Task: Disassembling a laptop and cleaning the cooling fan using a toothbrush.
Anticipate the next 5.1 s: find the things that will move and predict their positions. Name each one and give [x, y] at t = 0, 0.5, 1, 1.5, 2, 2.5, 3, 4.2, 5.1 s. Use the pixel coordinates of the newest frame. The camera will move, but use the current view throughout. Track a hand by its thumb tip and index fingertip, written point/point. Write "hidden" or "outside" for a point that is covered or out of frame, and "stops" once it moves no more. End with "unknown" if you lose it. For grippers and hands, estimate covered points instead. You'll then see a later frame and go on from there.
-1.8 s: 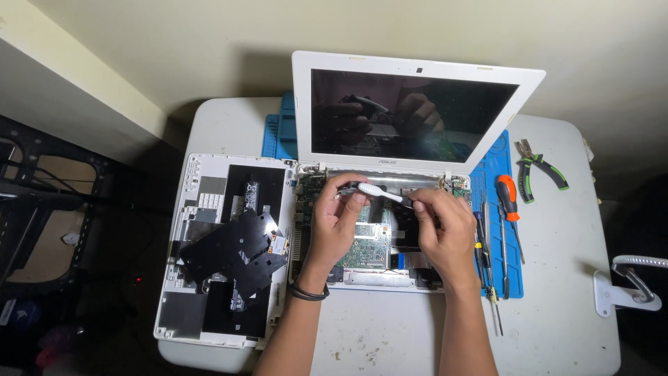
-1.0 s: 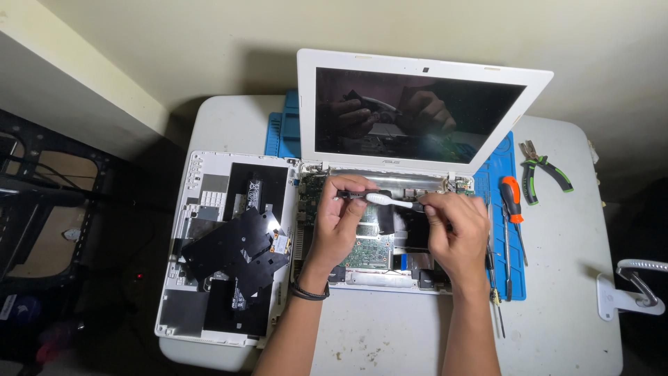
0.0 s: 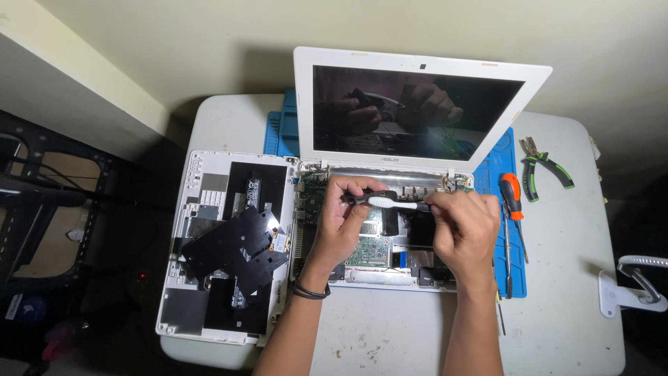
white and black toothbrush: [411, 206] [417, 205] [423, 205] [421, 206] [412, 209] [416, 210] [416, 217] [423, 215] [432, 212]
black laptop cooling fan: [366, 197] [367, 198] [371, 198] [372, 199] [371, 202] [372, 205] [383, 212] stops
left hand: [369, 198]/[360, 199] [371, 200]/[362, 201] [372, 200]/[359, 201] [374, 201]/[360, 203] [377, 204]/[363, 203] [378, 206]/[365, 208] [386, 215]/[372, 216] [381, 214]/[372, 215] [383, 212]/[378, 209]
right hand: [434, 200]/[425, 204] [443, 199]/[433, 204] [451, 198]/[440, 203] [451, 199]/[438, 204] [442, 199]/[429, 207] [447, 200]/[434, 208] [447, 200]/[433, 210] [457, 197]/[443, 210] [465, 196]/[452, 209]

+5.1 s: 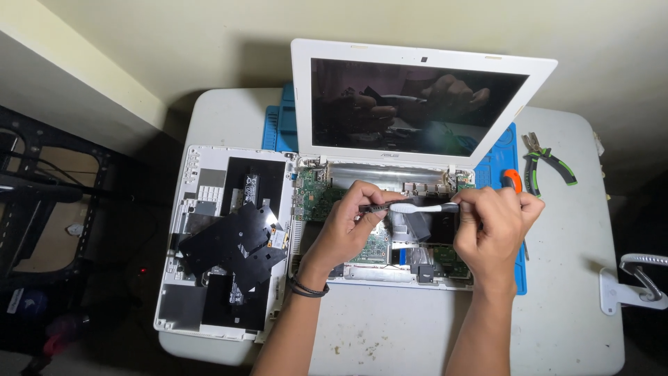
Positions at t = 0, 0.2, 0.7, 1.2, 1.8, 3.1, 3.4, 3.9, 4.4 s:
white and black toothbrush: [433, 209] [427, 210] [433, 210] [423, 214] [433, 209] [427, 198] [439, 185] [413, 194] [423, 198]
black laptop cooling fan: [379, 208] [377, 207] [378, 209] [379, 208] [377, 209] [370, 194] [370, 194] [376, 193] [369, 189]
left hand: [383, 209]/[378, 206] [379, 211]/[374, 207] [382, 209]/[377, 208] [382, 211]/[378, 207] [381, 211]/[376, 208] [380, 205]/[378, 186] [381, 205]/[378, 183] [382, 218]/[377, 184] [376, 203]/[375, 172]
right hand: [467, 192]/[453, 205] [460, 192]/[447, 207] [467, 193]/[454, 206] [457, 195]/[444, 210] [466, 193]/[453, 205] [460, 189]/[447, 198] [472, 184]/[460, 187] [443, 190]/[436, 190] [455, 190]/[442, 194]

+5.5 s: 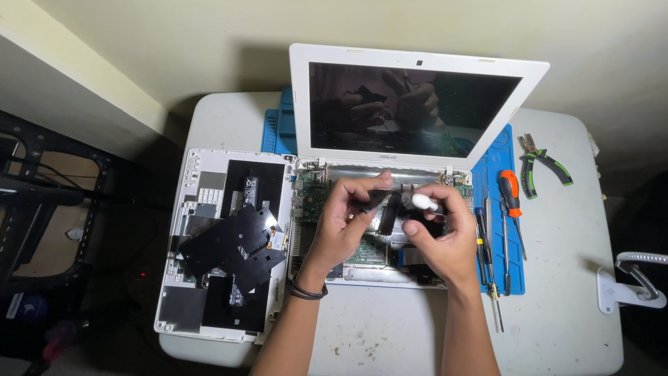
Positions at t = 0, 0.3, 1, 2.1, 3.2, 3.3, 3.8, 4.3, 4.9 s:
white and black toothbrush: [430, 206] [418, 227] [422, 221] [397, 194] [384, 197] [383, 195] [393, 196] [412, 196] [420, 216]
black laptop cooling fan: [372, 202] [381, 210] [373, 200] [353, 189] [355, 194] [353, 194] [347, 188] [360, 190] [384, 204]
left hand: [378, 207]/[368, 204] [388, 219]/[375, 215] [376, 202]/[376, 182] [358, 192]/[356, 173] [360, 197]/[362, 176] [357, 195]/[358, 174] [345, 190]/[342, 166] [354, 193]/[347, 173] [383, 217]/[384, 198]
right hand: [398, 222]/[417, 193] [390, 214]/[397, 194] [403, 210]/[405, 195] [419, 195]/[413, 196] [406, 197]/[401, 197] [407, 196]/[400, 194] [414, 197]/[407, 195] [405, 200]/[414, 185] [404, 205]/[412, 189]

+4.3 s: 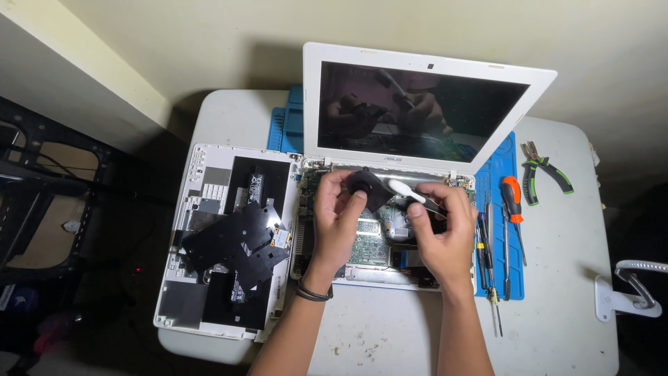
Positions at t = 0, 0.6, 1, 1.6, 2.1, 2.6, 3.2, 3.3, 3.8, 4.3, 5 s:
white and black toothbrush: [420, 198] [427, 219] [432, 208] [422, 209] [428, 213] [420, 212] [410, 215] [420, 212] [411, 213] [416, 209] [435, 204]
black laptop cooling fan: [367, 191] [391, 205] [373, 200] [375, 198] [375, 200] [378, 202] [374, 202] [373, 200] [377, 201] [374, 198] [373, 194]
left hand: [362, 193]/[355, 173] [390, 218]/[391, 199] [379, 206]/[365, 199] [379, 208]/[388, 196] [378, 205]/[385, 198] [372, 208]/[386, 202] [376, 205]/[387, 198] [372, 206]/[384, 196] [371, 207]/[386, 196] [371, 203]/[381, 193] [366, 200]/[377, 186]
right hand: [413, 202]/[421, 187] [411, 207]/[420, 192] [439, 212]/[449, 208] [435, 210]/[440, 207] [442, 212]/[448, 209] [434, 211]/[436, 210] [429, 210]/[431, 214] [440, 208]/[444, 214] [427, 210]/[433, 216] [434, 207]/[441, 213] [458, 202]/[463, 219]

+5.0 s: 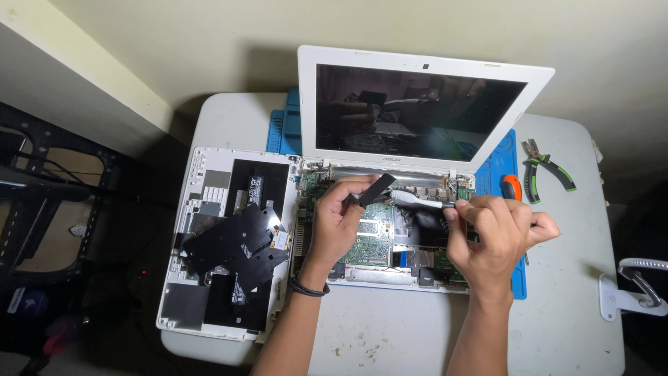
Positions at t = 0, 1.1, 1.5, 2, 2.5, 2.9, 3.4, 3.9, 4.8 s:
white and black toothbrush: [433, 204] [430, 203] [443, 198] [431, 208] [463, 220] [408, 252] [397, 254] [408, 249] [440, 222]
black laptop cooling fan: [371, 194] [372, 198] [371, 192] [370, 196] [378, 207] [388, 214] [389, 204] [394, 204] [385, 205]
left hand: [364, 201]/[374, 186] [360, 200]/[371, 191] [371, 200]/[375, 183] [366, 201]/[363, 192] [380, 210]/[366, 204] [390, 217]/[377, 211] [382, 211]/[390, 180] [396, 238]/[395, 184] [386, 209]/[381, 201]
right hand: [456, 202]/[461, 218] [449, 203]/[459, 217] [461, 199]/[469, 215] [445, 204]/[456, 218] [429, 216]/[448, 202] [398, 225]/[405, 225] [413, 217]/[402, 219] [406, 215]/[411, 213] [452, 224]/[446, 212]

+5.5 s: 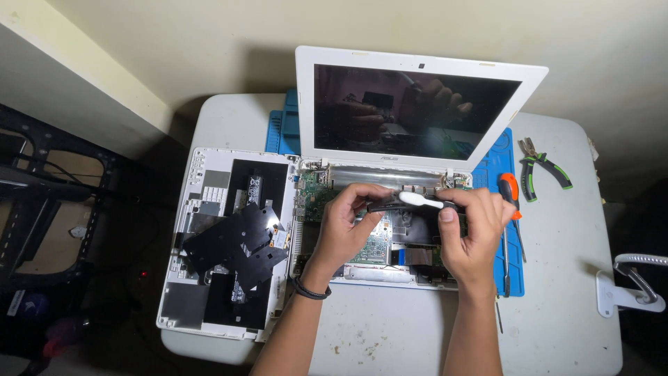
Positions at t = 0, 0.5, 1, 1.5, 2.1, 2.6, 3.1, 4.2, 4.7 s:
white and black toothbrush: [436, 204] [425, 215] [422, 251] [390, 252] [433, 227] [414, 214] [429, 213] [436, 217] [409, 240]
left hand: [384, 209]/[383, 197] [390, 215]/[398, 202] [390, 214]/[391, 203] [388, 212]/[390, 203] [381, 207]/[384, 201] [380, 208]/[388, 202] [378, 211]/[383, 200] [384, 209]/[382, 197] [395, 230]/[380, 203]
right hand: [444, 208]/[438, 198] [412, 214]/[404, 202] [409, 227]/[403, 215] [399, 223]/[393, 217] [443, 223]/[440, 207] [429, 206]/[438, 208] [452, 203]/[455, 220] [434, 219]/[443, 201] [403, 213]/[405, 205]

